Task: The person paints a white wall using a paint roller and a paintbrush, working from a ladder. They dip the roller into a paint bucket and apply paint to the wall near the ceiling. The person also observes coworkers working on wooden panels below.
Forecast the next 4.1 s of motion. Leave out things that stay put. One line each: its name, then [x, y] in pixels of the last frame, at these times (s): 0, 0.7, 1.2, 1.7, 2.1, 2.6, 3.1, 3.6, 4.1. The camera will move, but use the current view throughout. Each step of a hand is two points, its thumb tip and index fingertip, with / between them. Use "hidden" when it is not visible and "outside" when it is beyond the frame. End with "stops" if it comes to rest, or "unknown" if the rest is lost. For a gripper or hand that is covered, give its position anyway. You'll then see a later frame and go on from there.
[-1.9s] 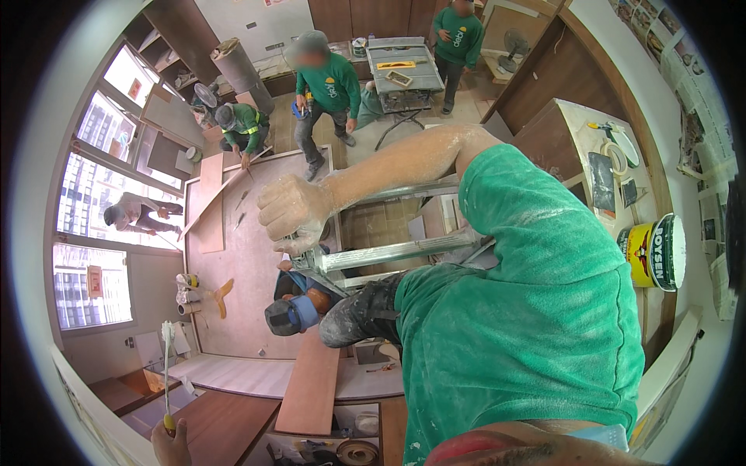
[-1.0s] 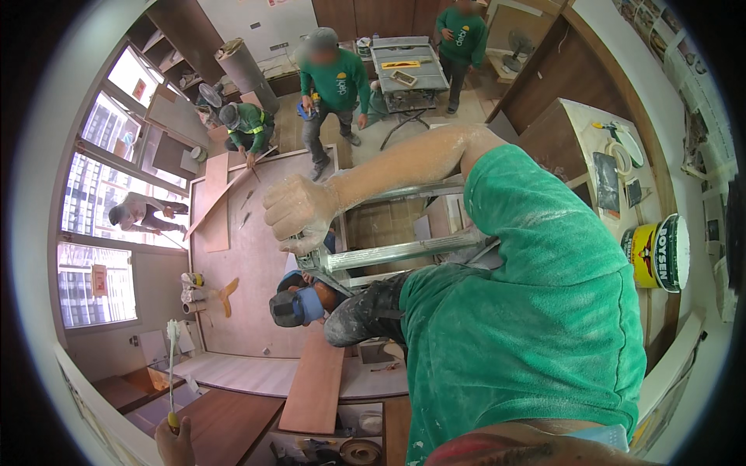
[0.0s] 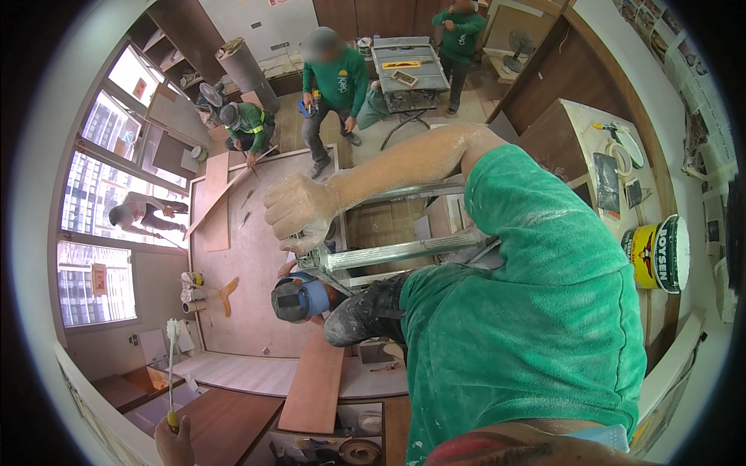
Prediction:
small paint roller with yellow handle: [171, 381] [171, 381] [172, 382] [174, 378] [173, 369] [173, 384] [173, 370] [171, 379] [204, 383]
left hand: [186, 416]/[178, 428] [185, 416]/[178, 427] [185, 417]/[178, 426] [187, 417]/[182, 430] [184, 409]/[177, 417] [186, 413]/[179, 415] [185, 410]/[178, 419] [186, 417]/[178, 424] [209, 421]/[206, 436]
right hand: [284, 246]/[298, 225] [283, 245]/[298, 226] [284, 245]/[300, 225] [289, 236]/[298, 223] [291, 221]/[298, 209] [291, 210]/[294, 204] [294, 220]/[299, 211] [284, 243]/[297, 226] [305, 244]/[312, 231]

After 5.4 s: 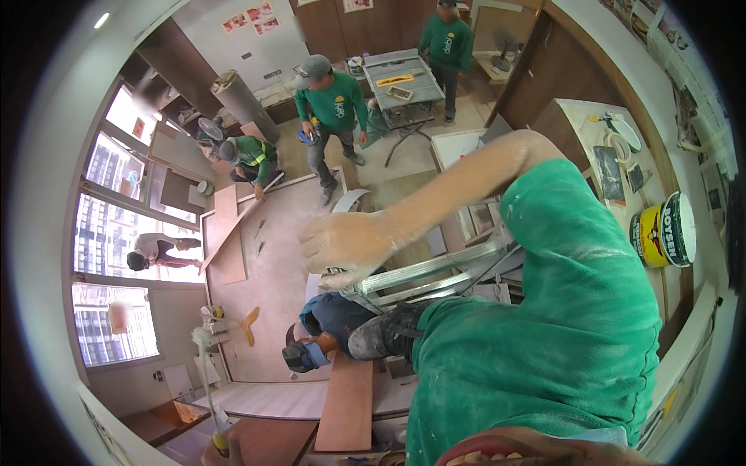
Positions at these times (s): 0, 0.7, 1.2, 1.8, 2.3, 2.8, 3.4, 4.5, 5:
small paint roller with yellow handle: [209, 396] [187, 404] [191, 400] [195, 395] stops
left hand: [231, 436]/[228, 440] [212, 438]/[204, 434] [213, 436]/[207, 437] [214, 437]/[206, 448] [213, 436]/[207, 444] [213, 435]/[209, 442] [212, 436]/[208, 444] stops
right hand: [332, 287]/[329, 268] [450, 329]/[430, 305] [456, 329]/[433, 304] [460, 327]/[440, 302] stops

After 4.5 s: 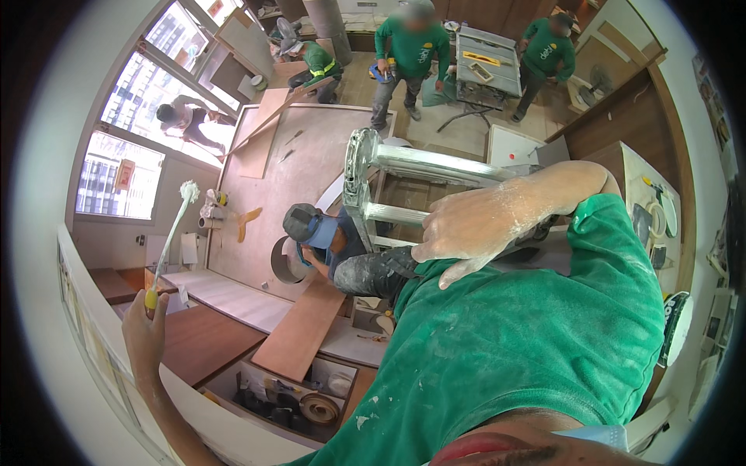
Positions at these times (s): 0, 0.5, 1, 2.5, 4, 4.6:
right hand: [451, 282]/[441, 251] [449, 282]/[441, 251] [451, 281]/[439, 251] [449, 280]/[438, 248] [437, 285]/[425, 251] [445, 283]/[436, 249]

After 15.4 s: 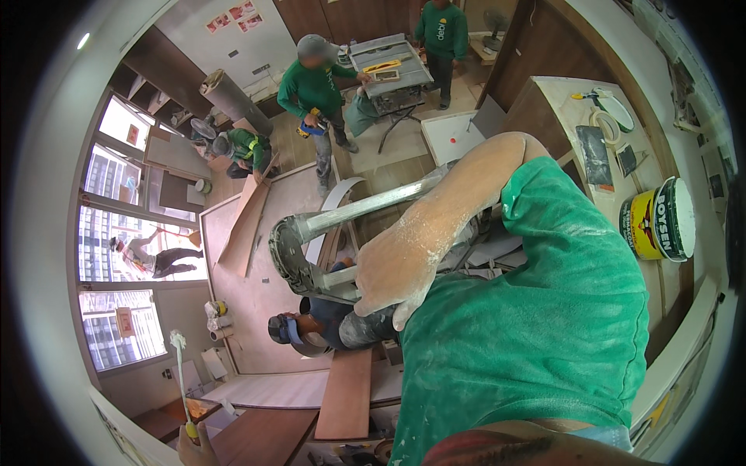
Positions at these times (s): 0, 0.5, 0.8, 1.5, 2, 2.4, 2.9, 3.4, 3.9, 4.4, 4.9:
small paint roller with yellow handle: [183, 389] [182, 389] [183, 389] [183, 388] [168, 338] [256, 157] [295, 108] [321, 109] [321, 114] [316, 109] outside
left hand: [199, 423]/[195, 425] [199, 423]/[194, 423] [199, 423]/[195, 424] [200, 424]/[194, 427] [192, 386]/[186, 396] [247, 213]/[236, 220] [310, 158]/[303, 176] [320, 168]/[307, 181] [317, 176]/[305, 181] [318, 167]/[306, 171] [463, 127]/[449, 105]
right hand: [405, 323]/[381, 296] [403, 323]/[380, 297] [404, 323]/[380, 296] [403, 323]/[383, 294] [381, 248]/[357, 211] [452, 189]/[452, 176] [459, 166]/[468, 178] [460, 156]/[463, 174] [453, 156]/[457, 174] [445, 155]/[457, 172] [430, 135]/[433, 135]

